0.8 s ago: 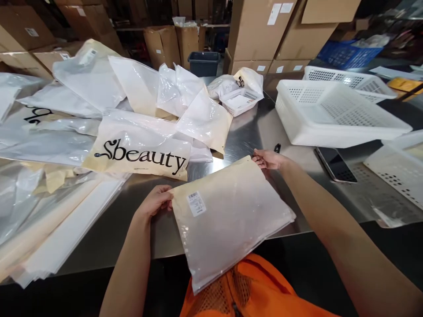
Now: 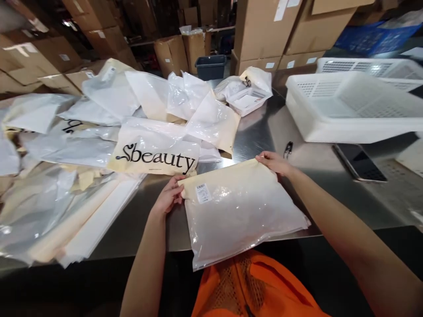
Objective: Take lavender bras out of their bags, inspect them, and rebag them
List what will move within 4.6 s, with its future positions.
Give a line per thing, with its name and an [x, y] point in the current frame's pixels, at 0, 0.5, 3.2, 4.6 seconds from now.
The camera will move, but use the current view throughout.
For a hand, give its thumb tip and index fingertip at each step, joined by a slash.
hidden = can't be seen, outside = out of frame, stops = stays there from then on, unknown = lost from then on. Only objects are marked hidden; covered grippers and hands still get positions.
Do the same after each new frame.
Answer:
cream and clear plastic garment bag: [238, 210] [234, 212] [276, 176] outside
left hand: [187, 186]/[184, 179] [184, 186]/[177, 177] [234, 174]/[234, 167] [234, 171]/[230, 160]
right hand: [252, 157]/[260, 161] [275, 159]/[280, 159] [353, 233]/[310, 197] outside

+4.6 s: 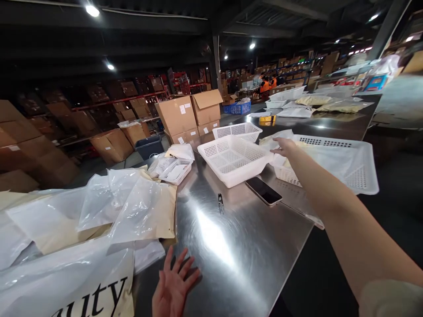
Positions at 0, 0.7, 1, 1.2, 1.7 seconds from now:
cream and clear plastic garment bag: [279, 148] [262, 147] stops
cream and clear plastic garment bag: [145, 214] [131, 225] outside outside outside
left hand: [169, 267]/[169, 247] [175, 289]/[176, 281] outside outside outside
right hand: [274, 132]/[273, 134] [152, 247]/[153, 239] outside [159, 279]/[151, 257] outside

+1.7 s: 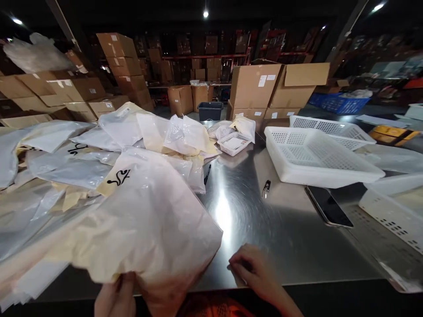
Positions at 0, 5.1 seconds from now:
cream and clear plastic garment bag: [145, 229] [221, 227]
left hand: [131, 262]/[133, 264] [235, 244]/[239, 236]

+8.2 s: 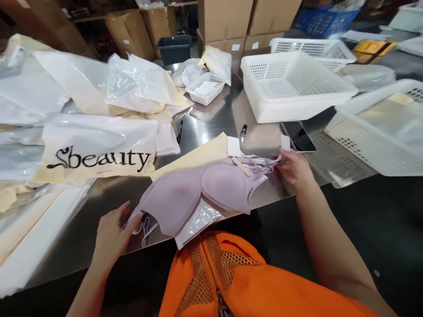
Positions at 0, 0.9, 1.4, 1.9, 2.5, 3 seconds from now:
lavender bra with tags: [202, 189] [198, 196] [197, 195] [196, 195] [187, 197] [186, 200]
left hand: [139, 214]/[130, 205] [122, 229]/[121, 233] unknown
right hand: [278, 151]/[282, 149] [308, 131]/[298, 137] [295, 148]/[304, 140] [255, 143]/[267, 138] [250, 118]/[263, 94] [231, 175]/[246, 165]

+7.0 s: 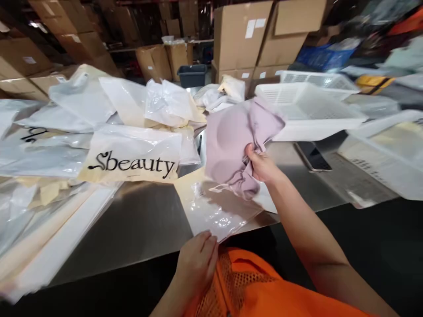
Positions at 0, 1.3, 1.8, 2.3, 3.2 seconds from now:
cream and clear plastic garment bag: [218, 204] [222, 183] [248, 187] [246, 181] [250, 186]
lavender bra with tags: [239, 145] [268, 241] [252, 221] [239, 204] hidden
left hand: [212, 244]/[217, 237] [239, 202]/[238, 206] [220, 215]/[221, 218] [225, 203]/[220, 216] [220, 215]/[211, 224]
right hand: [252, 138]/[239, 143] [264, 217]/[259, 229] unknown

